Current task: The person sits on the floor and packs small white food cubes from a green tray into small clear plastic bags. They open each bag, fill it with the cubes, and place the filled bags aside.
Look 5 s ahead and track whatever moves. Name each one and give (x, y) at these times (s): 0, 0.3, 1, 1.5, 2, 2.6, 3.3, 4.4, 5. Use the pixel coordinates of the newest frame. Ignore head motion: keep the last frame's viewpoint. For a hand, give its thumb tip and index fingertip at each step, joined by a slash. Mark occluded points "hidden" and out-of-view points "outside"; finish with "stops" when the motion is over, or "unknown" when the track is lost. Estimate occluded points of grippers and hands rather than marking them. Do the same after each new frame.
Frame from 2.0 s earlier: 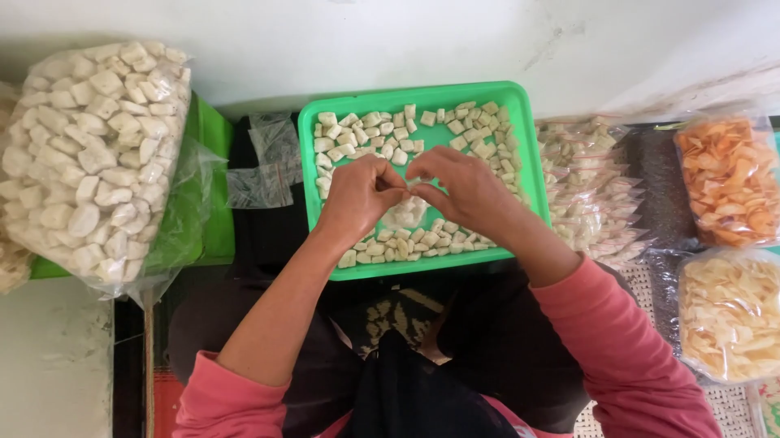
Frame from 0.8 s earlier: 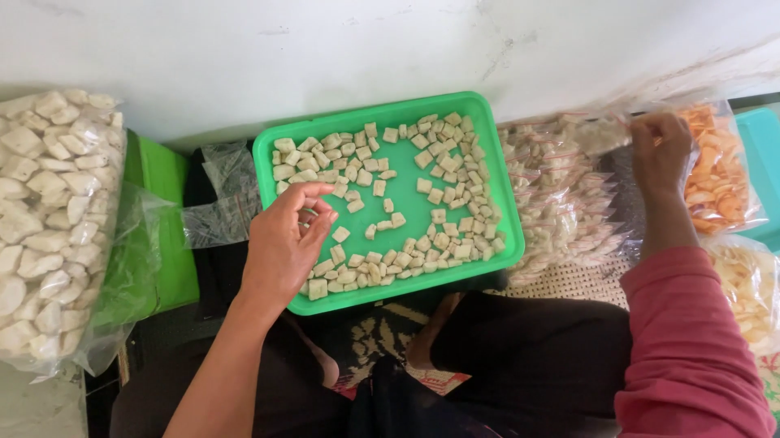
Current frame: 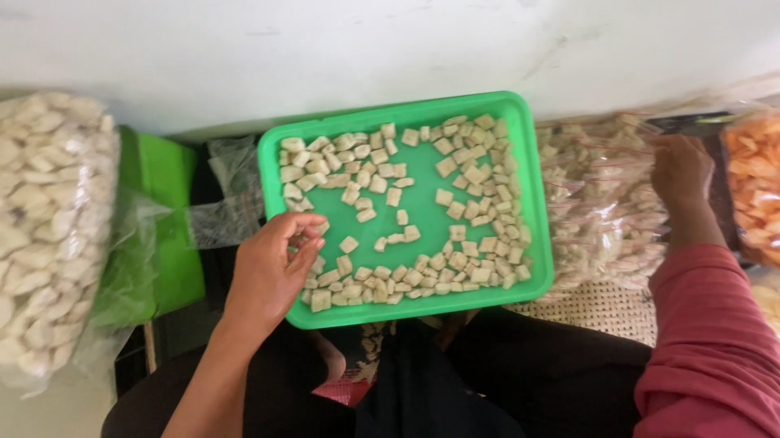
small clear zip bag of white cubes: (626, 136) (630, 121) hidden hidden hidden hidden hidden hidden hidden
small clear zip bag with red seal line: (223, 224) hidden hidden hidden hidden hidden (409, 231) (408, 211) (426, 191)
left hand: (319, 240)/(323, 220) (182, 228)/(196, 203) (8, 309)/(9, 260) outside (37, 287)/(16, 268) (63, 282)/(43, 258) (388, 275)/(386, 230) (416, 247)/(393, 227) (418, 251)/(393, 243)
right hand: (666, 148)/(651, 141) (667, 111)/(662, 103) (252, 230)/(222, 226) (237, 217)/(235, 215) (241, 213)/(241, 216) (241, 213)/(245, 217) (364, 252)/(359, 246) (415, 249)/(407, 235) (439, 199)/(433, 191)

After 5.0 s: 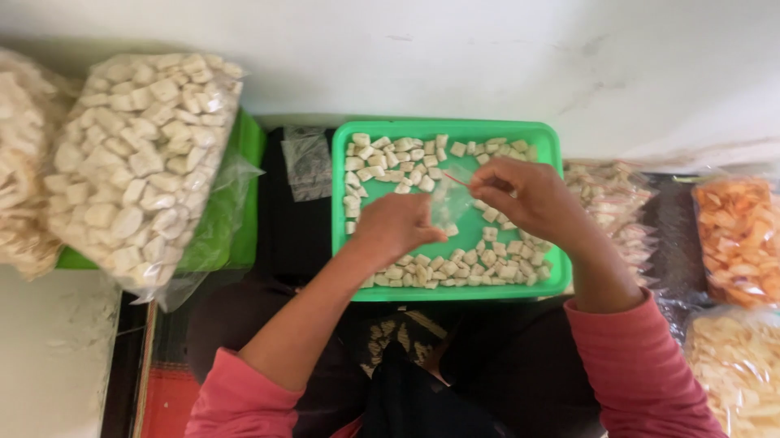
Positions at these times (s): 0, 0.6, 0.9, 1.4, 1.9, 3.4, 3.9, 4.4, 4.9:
small clear zip bag with red seal line: (451, 197) (450, 228) (447, 199) (438, 183) (428, 168) (443, 201) (444, 203) (453, 192) (421, 150)
left hand: (447, 242)/(423, 233) (438, 218)/(440, 214) (418, 201)/(422, 206) (415, 185)/(407, 191) (406, 173)/(403, 178) (410, 197)/(420, 198) (416, 198)/(428, 198) (440, 186)/(436, 190) (396, 155)/(397, 153)
right hand: (476, 193)/(472, 185) (463, 206)/(452, 208) (515, 199)/(499, 157) (511, 225)/(490, 185) (525, 248)/(487, 232) (464, 188)/(448, 178) (460, 191)/(452, 185) (466, 204)/(466, 161) (429, 216)/(419, 204)

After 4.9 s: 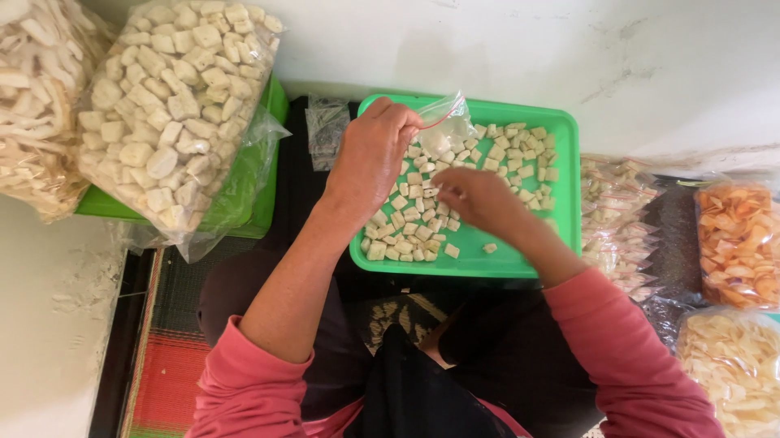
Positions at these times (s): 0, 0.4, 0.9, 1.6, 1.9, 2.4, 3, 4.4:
small clear zip bag with red seal line: (444, 127) (440, 131) (442, 137) (438, 139) (434, 139) (446, 170) (447, 185) (432, 133)
left hand: (418, 130)/(418, 128) (414, 134)/(418, 134) (418, 140)/(417, 142) (416, 141)/(416, 144) (413, 141)/(411, 143) (416, 170)/(425, 172) (423, 172)/(434, 173) (411, 135)/(413, 135)
right hand: (440, 198)/(431, 186) (389, 230)/(375, 213) (396, 227)/(380, 217) (397, 223)/(387, 215) (413, 208)/(404, 198) (469, 153)/(470, 139) (456, 162)/(453, 163) (458, 216)/(453, 203)

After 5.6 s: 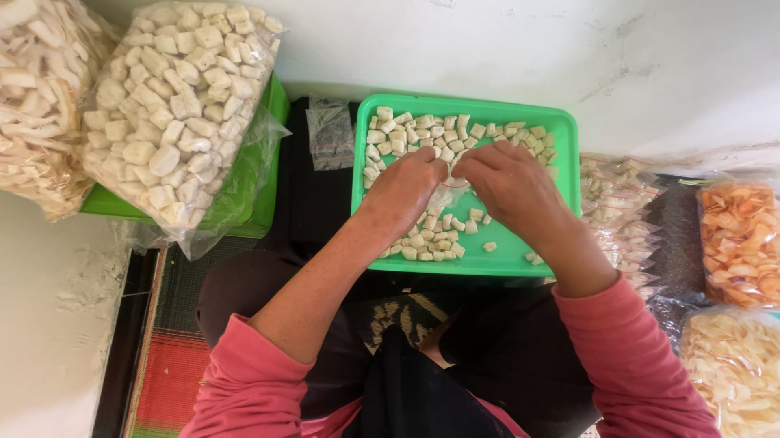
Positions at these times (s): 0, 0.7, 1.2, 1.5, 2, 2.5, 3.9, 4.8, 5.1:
small clear zip bag with red seal line: (447, 191) (447, 191) (441, 168) (433, 149) (430, 152) (443, 170) (439, 150) (456, 181) (457, 186)
left hand: (423, 183)/(437, 185) (428, 181)/(436, 187) (418, 167)/(424, 171) (416, 150)/(416, 152) (416, 153)/(412, 155) (418, 171)/(422, 175) (423, 150)/(422, 152) (439, 176)/(437, 180) (444, 181)/(442, 184)
right hand: (463, 172)/(461, 176) (478, 183)/(456, 182) (502, 165)/(478, 153) (475, 225)/(465, 208) (452, 211)/(446, 201) (480, 165)/(480, 150) (482, 219)/(476, 207) (475, 170)/(480, 160) (466, 173)/(471, 169)

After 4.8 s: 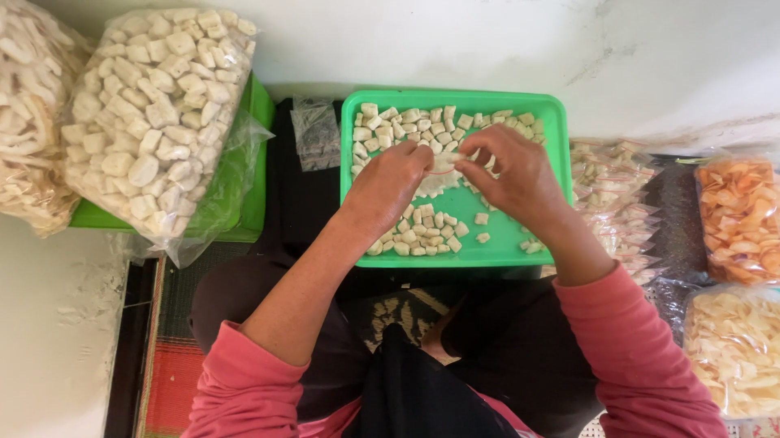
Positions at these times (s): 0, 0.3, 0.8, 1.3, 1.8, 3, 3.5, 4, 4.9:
small clear zip bag with red seal line: (440, 176) (441, 181) (442, 166) (439, 157) (435, 162) (444, 168) (441, 162) (441, 164) (450, 188)
left hand: (423, 172)/(421, 176) (428, 177)/(426, 180) (417, 170)/(422, 170) (420, 162)/(413, 164) (416, 165)/(414, 168) (423, 172)/(420, 176) (425, 164)/(418, 168) (421, 169)/(416, 173) (427, 184)/(435, 184)
right hand: (458, 164)/(462, 154) (449, 168)/(453, 163) (486, 147)/(471, 148) (504, 194)/(499, 179) (476, 184)/(476, 172) (500, 155)/(483, 147) (496, 214)/(491, 206) (493, 208)/(490, 203) (465, 168)/(464, 174)

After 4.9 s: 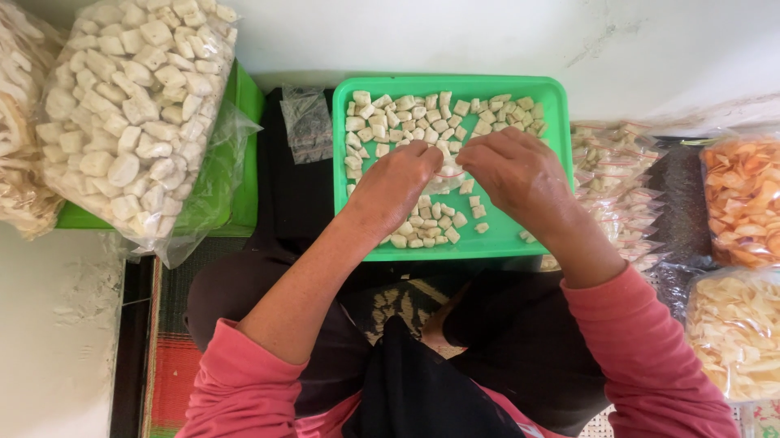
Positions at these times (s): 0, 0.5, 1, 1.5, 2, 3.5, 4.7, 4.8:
right hand: (461, 156)/(460, 162) (468, 163)/(457, 168) (472, 166)/(451, 169) (475, 167)/(457, 171) (486, 162)/(466, 171) (502, 182)/(505, 181) (484, 178)/(469, 186) (502, 164)/(473, 166)

